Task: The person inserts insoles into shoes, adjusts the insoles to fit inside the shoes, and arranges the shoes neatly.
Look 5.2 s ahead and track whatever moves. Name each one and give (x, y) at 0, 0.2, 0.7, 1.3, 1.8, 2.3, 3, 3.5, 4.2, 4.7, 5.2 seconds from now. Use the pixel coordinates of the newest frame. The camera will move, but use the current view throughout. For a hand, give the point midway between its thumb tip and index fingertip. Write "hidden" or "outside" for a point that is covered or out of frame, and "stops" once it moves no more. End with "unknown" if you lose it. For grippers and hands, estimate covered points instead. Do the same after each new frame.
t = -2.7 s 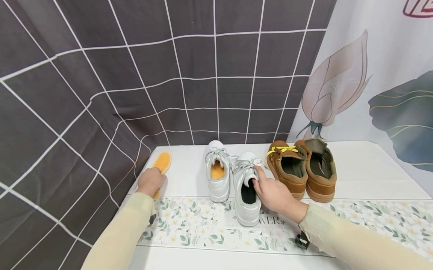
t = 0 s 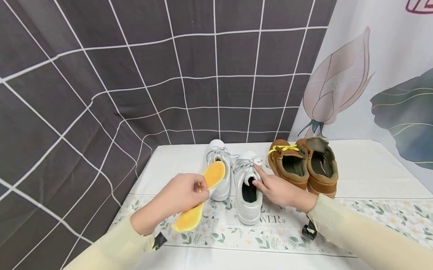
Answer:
orange insole: (202, 195) (214, 200) (235, 205) (239, 201) (242, 199) (242, 207) (246, 201) (251, 198) (252, 206) (252, 211) (252, 207)
left hand: (207, 196) (220, 201) (241, 206) (242, 200) (244, 198) (250, 202) (249, 197) (250, 194) (257, 199) (258, 201) (256, 196)

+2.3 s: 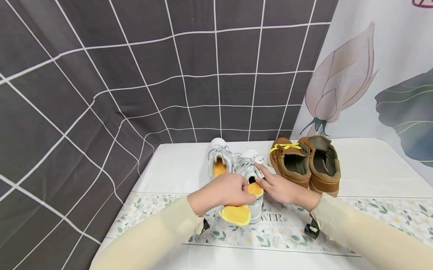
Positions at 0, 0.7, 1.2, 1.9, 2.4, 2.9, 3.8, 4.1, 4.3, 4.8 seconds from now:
orange insole: (243, 205) (247, 199) (252, 197) (253, 204) (253, 210) (253, 205) (260, 201) (261, 195) (260, 193) hidden
left hand: (251, 201) (250, 195) (251, 192) (258, 197) (259, 199) (257, 195) (262, 196) (269, 199) (265, 199) (259, 194)

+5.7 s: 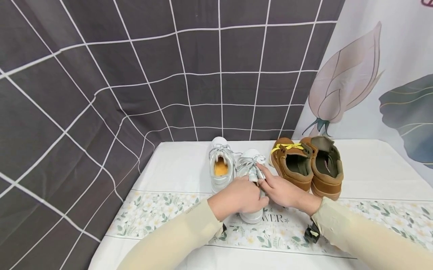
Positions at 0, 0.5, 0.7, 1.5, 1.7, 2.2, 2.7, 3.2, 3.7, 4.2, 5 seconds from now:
orange insole: hidden (254, 186) (254, 186) (252, 193) (252, 193) (253, 193) (257, 194) (236, 174) (204, 160) (190, 162) (193, 172)
white sneaker: (252, 183) (251, 183) (251, 183) (252, 185) (251, 186) (252, 186) (255, 185) (233, 159) (205, 150) (192, 154) (195, 169)
left hand: (265, 200) (262, 208) (263, 208) (257, 193) (244, 187) (244, 187) (248, 185) (223, 162) (194, 151) (186, 158) (191, 172)
right hand: (260, 172) (260, 172) (259, 172) (260, 174) (260, 174) (263, 174) (267, 171) (247, 148) (215, 138) (199, 142) (199, 156)

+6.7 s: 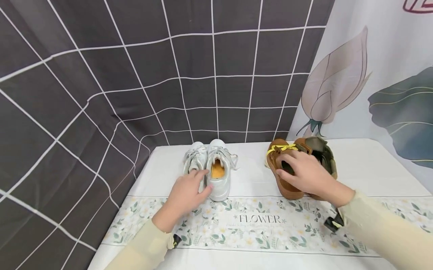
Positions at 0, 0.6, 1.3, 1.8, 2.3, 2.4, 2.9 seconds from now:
white sneaker: (196, 166) (196, 165) (196, 166) (197, 166) (211, 166) (214, 166) hidden
white sneaker: (218, 170) (220, 168) (218, 168) (219, 166) (233, 168) (236, 169) hidden
brown shoe with yellow laces: (285, 169) (287, 168) (286, 168) (285, 167) (268, 168) (265, 169) hidden
brown shoe with olive tongue: (319, 161) (318, 162) (318, 162) (316, 161) (297, 163) (294, 163) hidden
left hand: (212, 178) (218, 184) (220, 183) (221, 185) (235, 191) (238, 191) unknown
right hand: (280, 166) (302, 182) (301, 182) (298, 183) (281, 188) (278, 189) unknown

